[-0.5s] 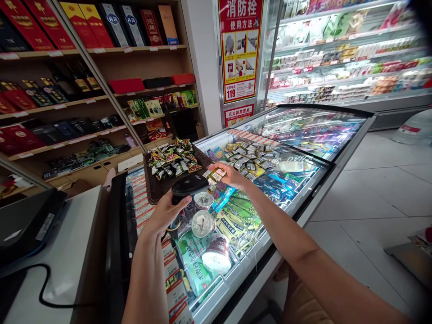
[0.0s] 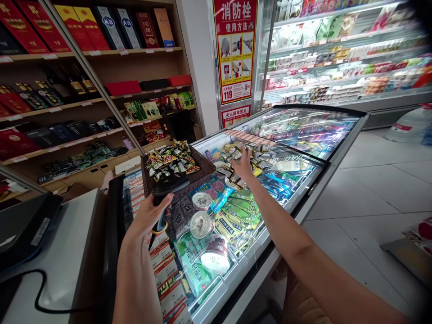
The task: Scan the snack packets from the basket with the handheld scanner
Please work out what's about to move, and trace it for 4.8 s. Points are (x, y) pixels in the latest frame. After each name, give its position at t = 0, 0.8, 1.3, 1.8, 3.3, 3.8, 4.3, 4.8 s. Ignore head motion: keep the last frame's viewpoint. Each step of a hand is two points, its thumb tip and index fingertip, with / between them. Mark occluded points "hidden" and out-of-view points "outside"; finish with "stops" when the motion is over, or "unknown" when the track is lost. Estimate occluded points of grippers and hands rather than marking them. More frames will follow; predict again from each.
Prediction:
black handheld barcode scanner: (167, 190) (138, 195) (145, 192) (157, 190) (172, 195) (181, 189) (178, 189) (183, 187)
small black-and-gold snack packet: hidden hidden (207, 159) (209, 171) (213, 173) (205, 185) (211, 173) (211, 173)
left hand: (176, 195)/(170, 200) (144, 197)/(146, 204) (155, 196)/(151, 205) (164, 196)/(162, 201) (180, 201)/(174, 204) (185, 194)/(184, 200) (188, 196)/(180, 198) (189, 195)/(181, 194)
right hand: (232, 161)/(238, 148) (184, 170)/(181, 163) (200, 162)/(203, 161) (212, 163)/(217, 171) (215, 163)/(222, 172) (204, 173)/(210, 181) (214, 161)/(221, 172) (215, 161)/(224, 171)

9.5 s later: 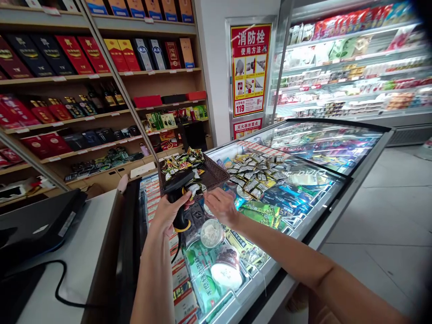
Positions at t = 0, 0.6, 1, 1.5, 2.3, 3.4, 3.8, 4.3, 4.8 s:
black handheld barcode scanner: (178, 186) (178, 190) (189, 189) (202, 187) (192, 186) (153, 192) (164, 187) (176, 184) (179, 182)
small black-and-gold snack packet: (196, 190) (199, 204) (214, 216) (230, 172) (253, 165) hidden hidden hidden hidden
small black-and-gold snack packet: hidden hidden hidden hidden hidden (190, 174) (197, 177) (203, 186) (205, 183)
left hand: (195, 193)/(188, 195) (196, 206)/(187, 202) (205, 205)/(197, 201) (211, 195)/(202, 201) (202, 193)/(192, 199) (164, 195)/(159, 202) (181, 192)/(174, 190) (196, 195)/(186, 192) (199, 196)/(189, 193)
right hand: (205, 199)/(202, 204) (216, 186)/(209, 185) unknown

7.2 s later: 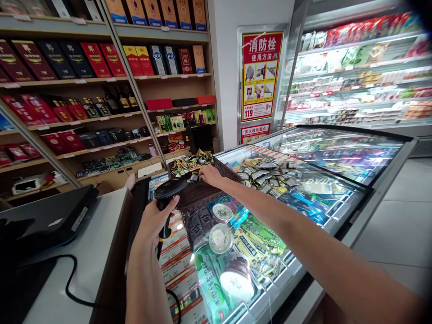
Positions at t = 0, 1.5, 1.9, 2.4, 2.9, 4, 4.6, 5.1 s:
black handheld barcode scanner: (169, 192) (213, 192) (203, 190) (169, 190) (158, 193) (203, 187) (227, 191) (227, 190)
small black-and-gold snack packet: (195, 176) (249, 177) (286, 174) hidden hidden hidden hidden hidden
left hand: (181, 197)/(174, 203) (222, 203)/(212, 209) (212, 200)/(201, 204) (181, 196)/(172, 203) (172, 196)/(165, 203) (215, 195)/(205, 198) (238, 202)/(227, 205) (237, 202)/(226, 209)
right hand: (202, 177)/(200, 179) (257, 164)/(255, 169) (277, 165)/(277, 169) (240, 166)/(239, 163) unknown

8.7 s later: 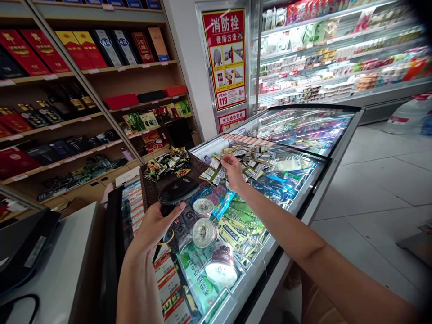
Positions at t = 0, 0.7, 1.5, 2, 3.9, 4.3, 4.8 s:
black handheld barcode scanner: (177, 193) (165, 194) (139, 199) (140, 202) (156, 196) (141, 197) (135, 201)
small black-and-gold snack packet: (214, 170) (244, 160) hidden hidden hidden hidden hidden
small black-and-gold snack packet: (182, 172) (182, 172) (182, 172) hidden (254, 154) hidden hidden
left hand: (187, 204)/(179, 214) (175, 202)/(170, 207) (152, 205)/(152, 210) (151, 206)/(149, 213) (167, 201)/(163, 206) (156, 200)/(151, 205) (147, 204)/(145, 215)
right hand: (221, 161)/(223, 160) (252, 155)/(250, 152) (208, 155)/(210, 151) unknown

